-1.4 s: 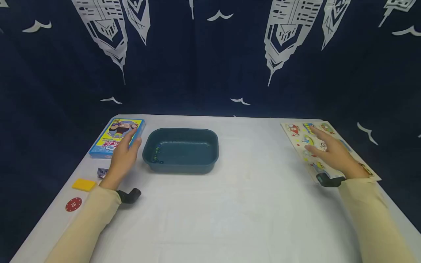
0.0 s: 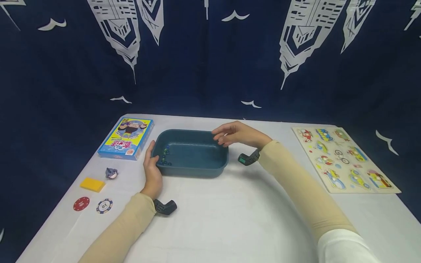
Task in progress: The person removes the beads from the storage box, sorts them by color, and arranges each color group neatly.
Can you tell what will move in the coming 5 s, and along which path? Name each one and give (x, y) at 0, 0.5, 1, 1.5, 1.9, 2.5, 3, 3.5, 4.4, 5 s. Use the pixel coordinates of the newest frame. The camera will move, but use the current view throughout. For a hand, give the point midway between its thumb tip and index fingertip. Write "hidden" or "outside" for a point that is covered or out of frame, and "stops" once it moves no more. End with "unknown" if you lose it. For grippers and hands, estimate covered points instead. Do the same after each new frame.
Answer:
blue glass bead: hidden hidden hidden hidden (172, 147) (196, 130) (232, 133) (237, 145) stops
right hand: (221, 138) (190, 137) (174, 145) (175, 150) (178, 148) (202, 132) (236, 132) (242, 147) (243, 139) (200, 135)

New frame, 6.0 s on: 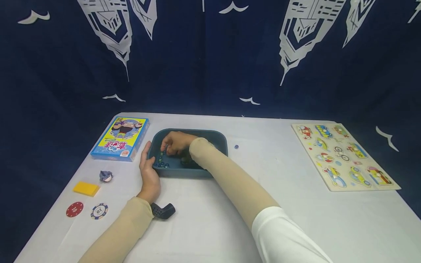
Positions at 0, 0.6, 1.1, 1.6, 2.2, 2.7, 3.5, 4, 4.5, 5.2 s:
blue glass bead: hidden (168, 143) (208, 130) (243, 136) (243, 144) (244, 147) stops
right hand: (171, 154) (174, 145) (212, 131) (247, 137) (249, 145) (249, 147) (226, 127) (187, 133) (170, 147) (175, 151)

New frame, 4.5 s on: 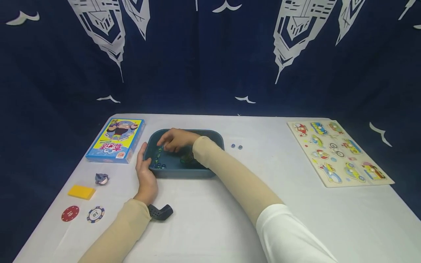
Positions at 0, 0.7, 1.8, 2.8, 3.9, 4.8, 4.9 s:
green glass bead: hidden (164, 150) (226, 141) (235, 155) hidden (235, 156) (235, 156)
right hand: (166, 148) (171, 151) (231, 143) (240, 157) (198, 140) (165, 154) (164, 155)

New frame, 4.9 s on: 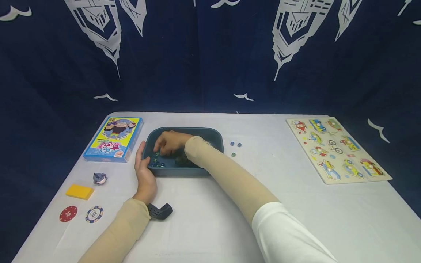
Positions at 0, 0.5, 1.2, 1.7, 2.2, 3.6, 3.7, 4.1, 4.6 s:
green glass bead: hidden (158, 154) (190, 137) (228, 142) (242, 151) hidden hidden hidden (241, 155)
right hand: (163, 154) (165, 155) (197, 138) (234, 144) (246, 153) (209, 138) (200, 139) (176, 151) (168, 164)

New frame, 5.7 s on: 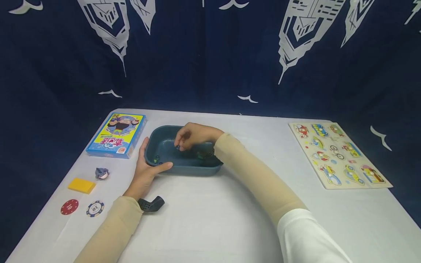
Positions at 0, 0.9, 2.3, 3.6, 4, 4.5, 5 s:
blue glass bead: (178, 147) (245, 134) (248, 146) stops
blue glass bead: hidden hidden hidden hidden hidden (166, 143) (213, 130)
right hand: (183, 148) (249, 135) (253, 139) (165, 153) (165, 157) (172, 144) (218, 133)

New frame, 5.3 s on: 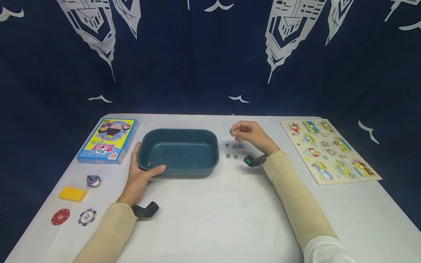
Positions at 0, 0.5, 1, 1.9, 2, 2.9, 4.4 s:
blue glass bead: (232, 131) (246, 142) (245, 145) (245, 145) (245, 145) (245, 145) hidden
right hand: (236, 133) (251, 143) (250, 146) (238, 133) (231, 132) (181, 163) (193, 151)

